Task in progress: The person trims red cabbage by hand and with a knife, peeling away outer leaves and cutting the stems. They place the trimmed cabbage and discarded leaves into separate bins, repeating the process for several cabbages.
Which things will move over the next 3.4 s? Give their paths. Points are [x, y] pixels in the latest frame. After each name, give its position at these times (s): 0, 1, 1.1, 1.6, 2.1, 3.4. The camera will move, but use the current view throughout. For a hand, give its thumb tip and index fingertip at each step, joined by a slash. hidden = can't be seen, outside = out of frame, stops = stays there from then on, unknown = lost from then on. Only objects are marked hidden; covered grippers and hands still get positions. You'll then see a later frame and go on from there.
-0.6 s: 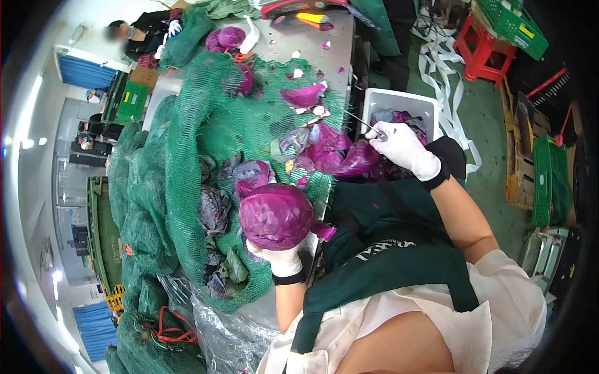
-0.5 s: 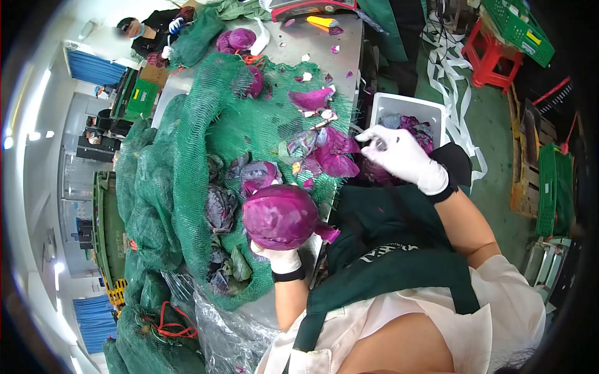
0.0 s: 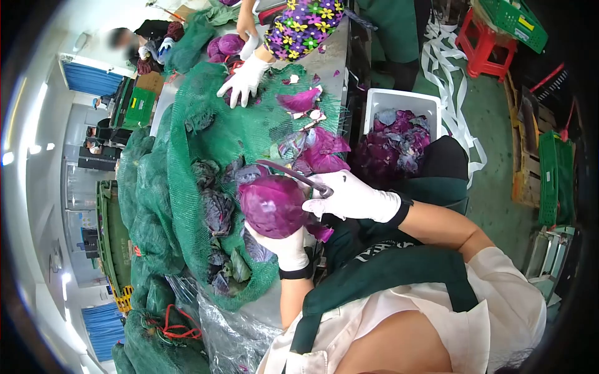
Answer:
peeled red cabbage: [273, 206] [272, 208] [272, 212] [289, 190] [290, 92] [243, 29]
curved knife: [298, 177] [307, 183] [312, 175] [313, 143] [343, 67] [362, 123]
red cabbage with grey outer leaves: [199, 122] hidden hidden hidden hidden [221, 122]
left hand: [273, 217]/[254, 194] [233, 225]/[252, 190] [236, 228]/[254, 190] [300, 226]/[266, 158] [264, 80]/[282, 71] [228, 132]/[214, 119]
right hand: [304, 208]/[301, 196] [318, 216]/[299, 179] [318, 215]/[298, 183] [316, 181]/[306, 156] [338, 88]/[336, 96] [368, 144]/[369, 136]

